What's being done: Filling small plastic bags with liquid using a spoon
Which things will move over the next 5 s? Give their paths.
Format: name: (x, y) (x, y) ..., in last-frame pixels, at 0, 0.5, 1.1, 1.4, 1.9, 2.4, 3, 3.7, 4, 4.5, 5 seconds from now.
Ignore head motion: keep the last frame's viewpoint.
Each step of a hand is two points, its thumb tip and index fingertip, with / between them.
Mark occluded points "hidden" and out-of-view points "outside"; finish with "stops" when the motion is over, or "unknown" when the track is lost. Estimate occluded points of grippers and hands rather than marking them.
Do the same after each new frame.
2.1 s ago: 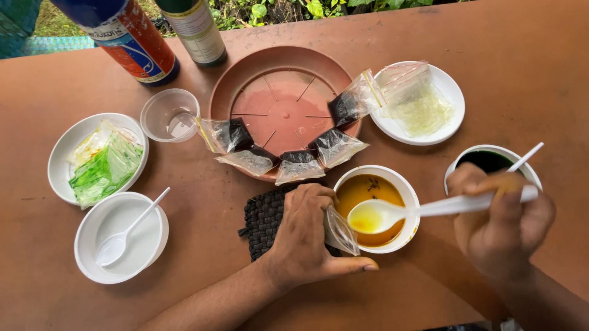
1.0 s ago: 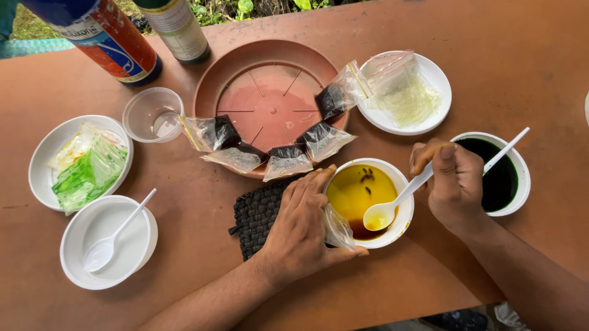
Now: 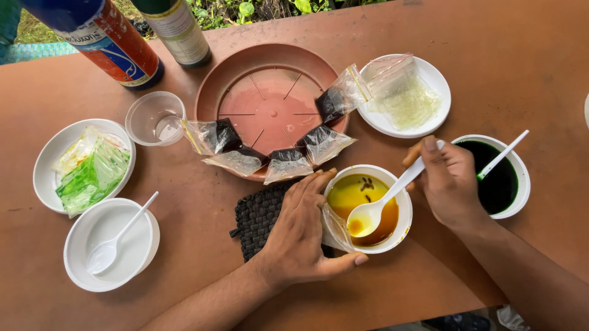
white plastic spoon with yellow stain: (388, 196) (401, 203) (414, 194) (404, 197) (391, 209) (386, 201) (401, 193) (397, 203) (403, 187) (401, 202) (387, 212)
left hand: (365, 259)/(331, 195) (364, 260)/(326, 205) (368, 261)/(327, 178) (367, 259)/(329, 180) (367, 261)/(324, 211) (366, 259)/(327, 192) (360, 249)/(327, 206) (361, 246)/(327, 206) (368, 265)/(328, 194) (368, 260)/(330, 203) (367, 262)/(330, 205)
right hand: (428, 138)/(408, 165) (473, 163)/(441, 180) (511, 144)/(470, 166) (462, 149)/(430, 171) (415, 160)/(399, 186) (414, 146)/(398, 174) (471, 144)/(438, 168) (471, 175)/(439, 183) (470, 134)/(439, 158) (448, 155)/(420, 177) (417, 165)/(396, 191)

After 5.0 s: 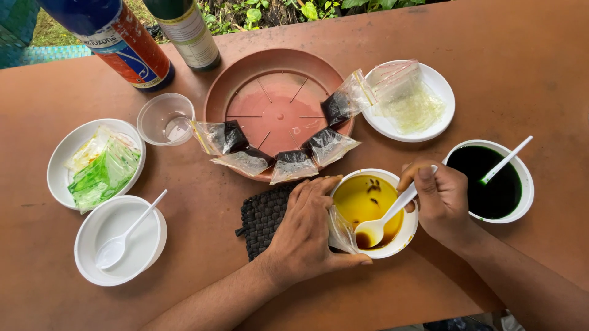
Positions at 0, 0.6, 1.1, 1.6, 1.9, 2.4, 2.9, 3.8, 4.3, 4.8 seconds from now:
white plastic spoon with yellow stain: (390, 213) (402, 193) (394, 223) (412, 196) (394, 202) (383, 208) (388, 209) (398, 212) (402, 192) (417, 190)
small clear zip bag: (341, 232) (339, 228) (342, 231) (343, 223) (346, 220) (348, 221) (349, 224) (346, 233) (342, 232) (339, 232)
left hand: (370, 263)/(335, 205) (368, 261)/(336, 195) (366, 264)/(334, 209) (374, 266)/(335, 196) (378, 269)/(338, 183) (383, 271)/(341, 192) (378, 268)/(341, 195) (377, 264)/(338, 211) (370, 256)/(336, 206) (369, 261)/(334, 206)
right hand: (421, 167)/(400, 193) (459, 140)/(433, 162) (456, 219)/(431, 208) (481, 149)/(459, 165) (437, 161)/(415, 175) (377, 176)/(395, 187) (414, 190)/(408, 193) (420, 200)/(417, 198) (418, 184)/(431, 179) (434, 174)/(451, 172)

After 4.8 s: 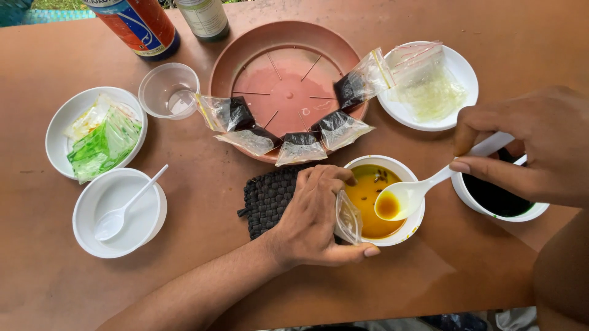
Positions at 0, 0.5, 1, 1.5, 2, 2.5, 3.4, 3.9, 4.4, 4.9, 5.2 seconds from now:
white plastic spoon with yellow stain: (432, 181) (415, 194) (394, 208) (421, 185) (380, 189) (385, 164) (400, 184) (388, 196) (412, 171) (399, 203) (373, 187)
small clear zip bag: (347, 219) (347, 217) (349, 216) (346, 207) (347, 208) (344, 208) (341, 205) (341, 207) (338, 205) (334, 200) (334, 201)
left hand: (376, 251)/(344, 191) (375, 256)/(341, 188) (377, 249)/(342, 188) (376, 234)/(340, 185) (377, 237)/(341, 191) (376, 237)/(339, 191) (372, 233)/(336, 189) (371, 235)/(337, 189) (370, 235)/(333, 183) (365, 229)/(332, 186) (366, 227)/(331, 187)
right hand: (452, 164)/(472, 164) (434, 190)/(454, 184) (411, 208)/(441, 209) (432, 176)/(443, 171) (388, 180)/(399, 172) (397, 154)/(411, 150) (428, 186)/(450, 173) (416, 198)/(441, 188) (437, 164)/(459, 161) (414, 184)/(426, 186) (384, 173)/(397, 172)

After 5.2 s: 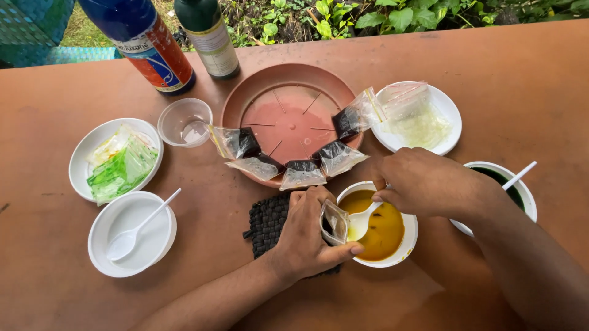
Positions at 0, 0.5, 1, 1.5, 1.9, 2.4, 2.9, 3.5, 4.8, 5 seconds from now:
white plastic spoon with yellow stain: (369, 211) (380, 205) (384, 194) (375, 209) (408, 195) (374, 213) (366, 193) (390, 185) (397, 201) (403, 205)
right hand: (379, 197)/(391, 196) (390, 193)/(403, 191) (414, 188)/(421, 179) (403, 206)/(429, 200) (431, 185)/(444, 176) (380, 203)/(396, 199) (374, 182)/(387, 186) (413, 175)/(422, 174) (420, 194)/(434, 184) (419, 194)/(434, 190)

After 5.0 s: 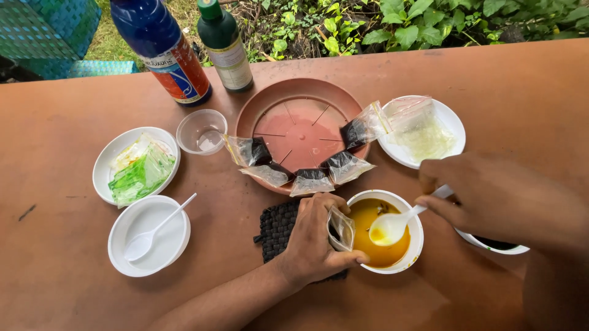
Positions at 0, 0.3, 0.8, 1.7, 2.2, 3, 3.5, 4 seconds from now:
white plastic spoon with yellow stain: (409, 214) (400, 232) (372, 217) (394, 197) (385, 208) (411, 208) (372, 211) (376, 202)
right hand: (424, 204)/(439, 200) (408, 219)/(423, 215) (378, 209)/(392, 202) (405, 185)/(429, 189) (409, 206)/(430, 199) (425, 197)/(440, 197) (381, 200)/(391, 203) (382, 192)/(400, 191)

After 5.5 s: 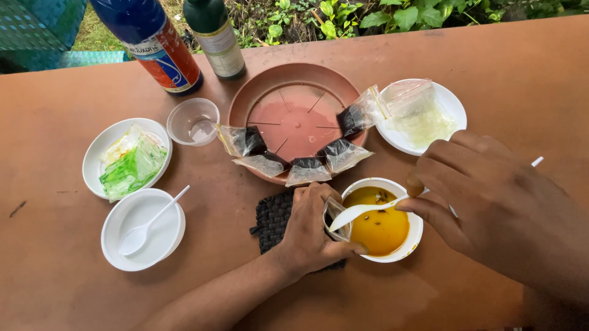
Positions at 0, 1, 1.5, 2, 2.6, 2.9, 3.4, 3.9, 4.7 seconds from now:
white plastic spoon with yellow stain: (379, 207) (370, 207) (373, 191) (386, 178) (370, 201) (388, 191) (410, 201) (373, 209) (391, 181)
right hand: (399, 203)/(422, 192) (376, 197)/(389, 191) (383, 178)/(392, 177) (407, 167)/(422, 161) (394, 202)/(424, 195) (411, 185)/(425, 174) (415, 193)/(432, 191) (369, 199)/(393, 195) (405, 164)/(420, 170)

